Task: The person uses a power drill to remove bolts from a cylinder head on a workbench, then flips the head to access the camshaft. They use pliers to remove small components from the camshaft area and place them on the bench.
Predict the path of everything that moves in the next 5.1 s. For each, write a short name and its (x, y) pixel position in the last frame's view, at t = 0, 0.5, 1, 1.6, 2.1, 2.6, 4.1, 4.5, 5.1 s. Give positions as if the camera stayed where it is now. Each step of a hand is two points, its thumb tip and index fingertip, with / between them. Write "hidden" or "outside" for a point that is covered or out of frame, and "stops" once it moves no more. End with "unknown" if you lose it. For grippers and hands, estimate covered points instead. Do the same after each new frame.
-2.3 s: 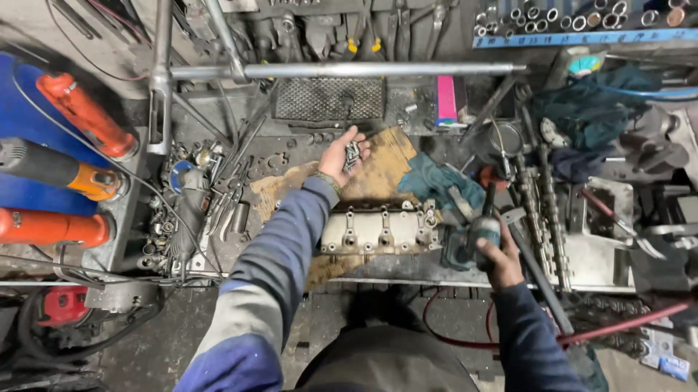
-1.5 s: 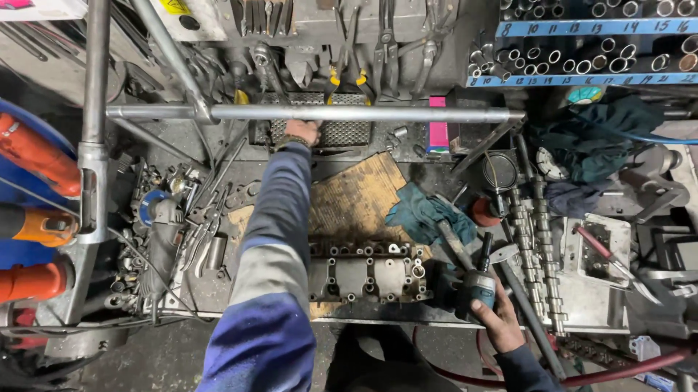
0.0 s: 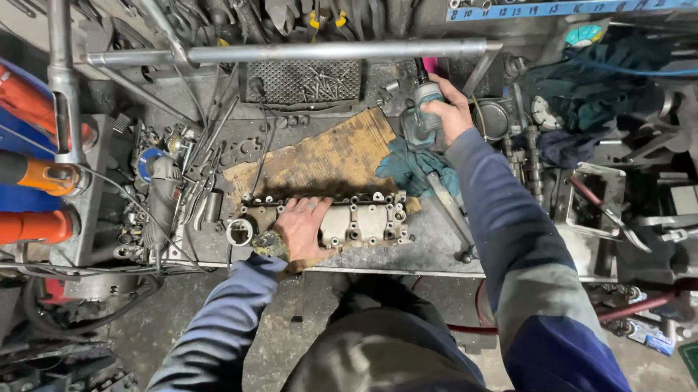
ball-peen hammer: (450, 213) (450, 213) (450, 213) (450, 213) (450, 213) (444, 211) (397, 282) (391, 290) (389, 296)
aluminium camshaft cover: (325, 223) (325, 223) (325, 223) (325, 223) (325, 223) (325, 223) (312, 210) (312, 209) (319, 210)
left hand: (328, 249)/(328, 201) (325, 254)/(321, 201) (328, 252)/(323, 198) (331, 251)/(323, 197) (329, 250)/(323, 195) (325, 240)/(322, 194) (322, 233)/(315, 184) (322, 235)/(316, 184) (321, 241)/(317, 197)
right hand: (419, 106)/(424, 78) (432, 108)/(444, 84) (434, 101)/(445, 99) (428, 107)/(437, 112) (436, 116)/(453, 123) (443, 215)/(457, 222) (415, 265)/(400, 264) (414, 268)/(394, 268) (417, 270)/(391, 273)

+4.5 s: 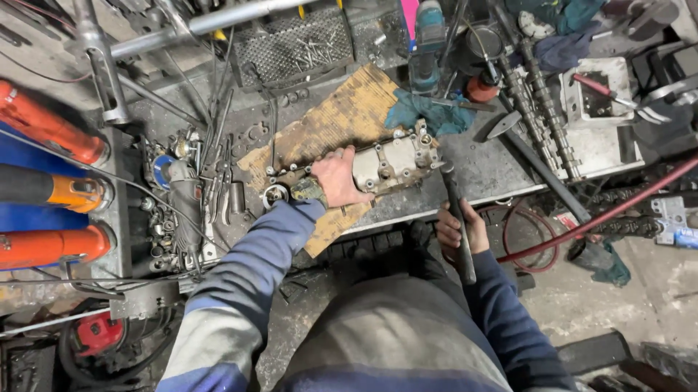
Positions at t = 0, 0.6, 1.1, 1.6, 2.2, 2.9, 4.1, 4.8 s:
ball-peen hammer: (457, 218) (461, 216) (485, 233) (487, 212) (496, 193) (454, 191) stops
aluminium camshaft cover: (354, 171) (364, 166) (289, 125) (316, 118) (336, 145) (356, 137) stops
steel camshaft: hidden hidden (359, 178) (359, 178) (359, 178) (356, 186) (339, 177) (330, 147)
left hand: (369, 196)/(351, 148) (373, 196)/(355, 160) (292, 143)/(298, 130) (310, 91)/(327, 99) (329, 103)/(329, 103) (254, 212)/(260, 220) (244, 185)/(252, 206) (248, 165)/(262, 181)
right hand: (467, 199)/(449, 204) (476, 194)/(452, 203) (483, 214)/(479, 224) (481, 211)/(484, 209) (490, 196)/(495, 201) (440, 154)/(446, 151) (370, 181)/(356, 157) (363, 141)/(343, 120)

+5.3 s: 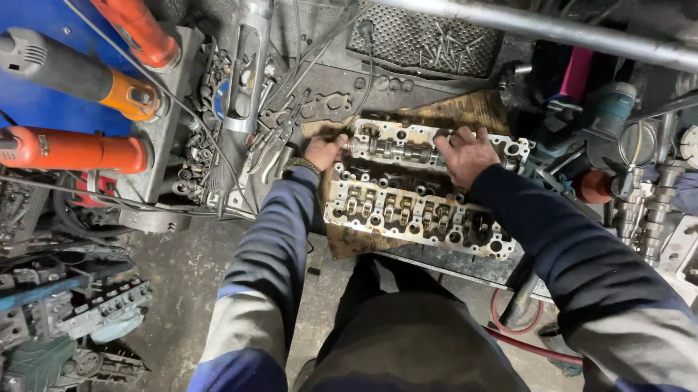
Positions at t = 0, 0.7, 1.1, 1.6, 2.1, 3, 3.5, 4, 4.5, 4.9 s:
steel camshaft: (425, 154) (426, 159) (449, 146) stops
teal rag: (556, 183) (556, 183) (556, 183) (556, 183) (556, 183) (556, 183) (545, 218) (551, 212) (552, 203) (541, 195)
left hand: (344, 139)/(342, 146) (336, 141)/(335, 146) (301, 205)/(307, 197) (370, 245)/(336, 191) (369, 232)/(332, 191) (586, 232)/(587, 205) (586, 203)/(559, 195) (580, 191)/(567, 186) (575, 167)/(552, 170) (547, 155)/(528, 160)
right hand: (453, 167)/(449, 147) (460, 168)/(464, 145) (528, 278)/(539, 267) (506, 278)/(530, 265) (541, 256)/(553, 246) (608, 207)/(595, 214) (597, 215)/(588, 225) (577, 206)/(577, 201) (580, 198)/(571, 196) (565, 178)/(552, 174)

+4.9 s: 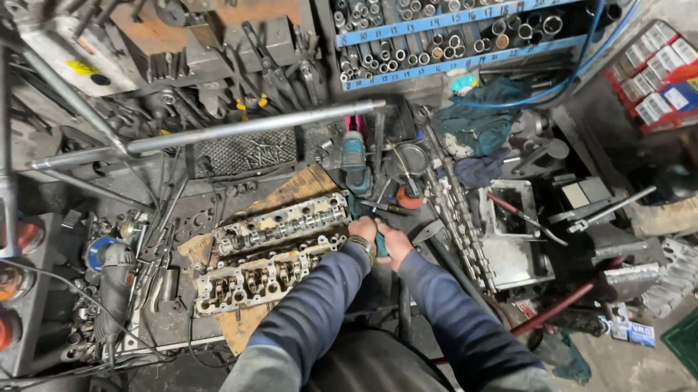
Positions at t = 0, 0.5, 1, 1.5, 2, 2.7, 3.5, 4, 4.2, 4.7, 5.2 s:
teal rag: (380, 242) (376, 222) (362, 239) stops
yellow-handled long-nose pliers: (245, 87) (245, 87) (245, 87) (245, 87) (225, 85) (169, 262) (185, 284) (187, 284) (193, 281) (165, 289) (207, 205)
small steel rocker arm: hidden hidden hidden hidden hidden hidden hidden hidden hidden (75, 383) (103, 291)
left hand: (362, 213)/(361, 221) (357, 210)/(366, 217) (346, 246)/(346, 220) (135, 347)/(146, 330) (110, 359)/(124, 342) (103, 267)/(131, 266) (161, 319)/(174, 305) (164, 322)/(178, 307) (169, 321)/(182, 305) (138, 330)/(152, 308) (144, 329)/(153, 313)
right hand: (378, 223)/(373, 224) (372, 218)/(367, 222) (358, 193)/(362, 186) (204, 109)/(209, 103) (192, 64)/(204, 63) (118, 323)/(103, 313) (104, 297)/(96, 283) (123, 274)/(105, 274) (126, 277)/(108, 275) (66, 295)/(62, 301) (124, 191)/(127, 185)

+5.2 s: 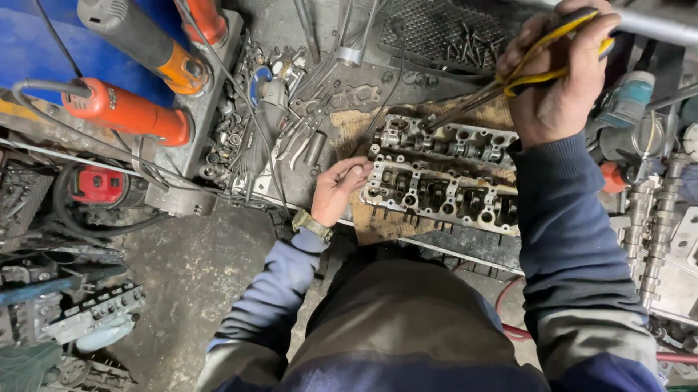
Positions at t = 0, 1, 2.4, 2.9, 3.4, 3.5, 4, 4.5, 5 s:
yellow-handled long-nose pliers: (515, 78) (407, 77) (436, 155) (432, 158) (425, 160) (422, 160) (464, 109) (411, 63) (513, 120)
small steel rocker arm: hidden hidden (401, 208) (401, 208) (401, 208) (400, 208) (420, 166) hidden hidden
left hand: (358, 171)/(365, 160) (331, 196)/(334, 188) (402, 230)/(407, 182) (402, 231)/(405, 184) (399, 228)/(405, 179) (399, 226)/(404, 178) (401, 227)/(388, 160) (405, 226)/(394, 171) (410, 228)/(414, 177)
right hand: (620, 24)/(566, 14) (395, 71)/(385, 60) (456, 118)/(439, 95) (449, 114)/(433, 119) (442, 113)/(423, 123) (432, 117)/(416, 127) (501, 43)/(468, 51) (389, 57)/(382, 45) (577, 68)/(548, 49)

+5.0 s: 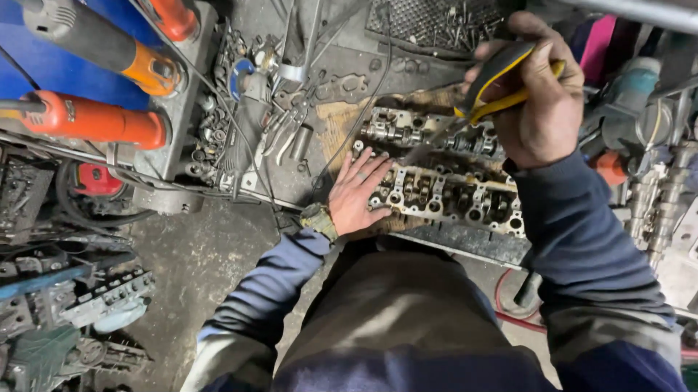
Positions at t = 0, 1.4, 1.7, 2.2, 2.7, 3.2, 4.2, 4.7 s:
yellow-handled long-nose pliers: (480, 103) (479, 154) (444, 101) (422, 47) (478, 166) (456, 171) (445, 170) (445, 175)
small steel rocker arm: (410, 189) (425, 192) (440, 112) (460, 5) hidden hidden hidden hidden
left hand: (387, 213)/(390, 162) (399, 217)/(404, 161) (398, 218)/(401, 162) (397, 222)/(401, 167) (401, 219)/(408, 171) stops
right hand: (547, 44)/(520, 21) (521, 99)/(497, 104) (410, 101)/(407, 92) (370, 105)/(358, 101) (520, 130)/(507, 105) (469, 135)/(457, 117) (451, 133)/(438, 120) (449, 139)/(433, 124)

